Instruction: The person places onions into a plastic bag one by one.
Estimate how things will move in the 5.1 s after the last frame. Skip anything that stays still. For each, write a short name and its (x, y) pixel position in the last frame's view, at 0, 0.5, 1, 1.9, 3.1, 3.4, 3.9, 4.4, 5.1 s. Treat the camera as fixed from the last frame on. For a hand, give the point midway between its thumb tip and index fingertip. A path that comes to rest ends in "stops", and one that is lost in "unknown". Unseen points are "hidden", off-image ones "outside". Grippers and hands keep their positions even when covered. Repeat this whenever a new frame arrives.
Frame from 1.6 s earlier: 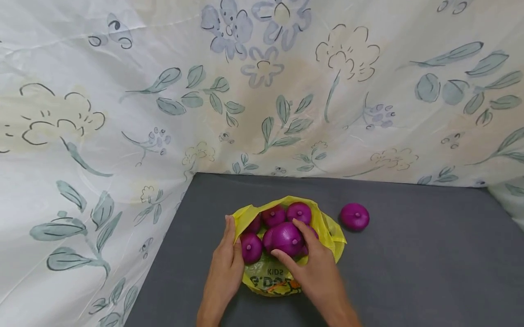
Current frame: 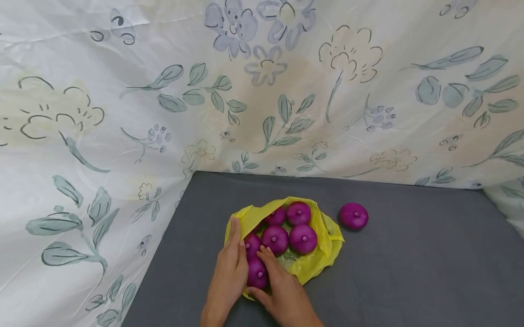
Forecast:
purple onion: (354, 216) (354, 216) (354, 216) (354, 216) (354, 216) (352, 215) (350, 207) (339, 209) (301, 241)
right hand: (252, 270) (256, 269) (298, 231) (388, 203) (357, 210) (354, 210) (351, 204) (338, 207) (300, 238)

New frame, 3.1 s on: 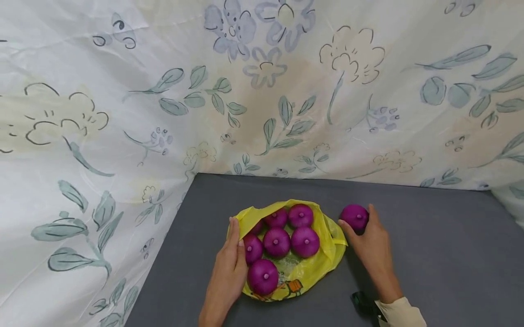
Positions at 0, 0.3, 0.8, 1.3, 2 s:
purple onion: (355, 218) (354, 218) (351, 211) (339, 214) (300, 246)
right hand: (359, 213) (357, 214) (353, 207) (340, 210) (301, 242)

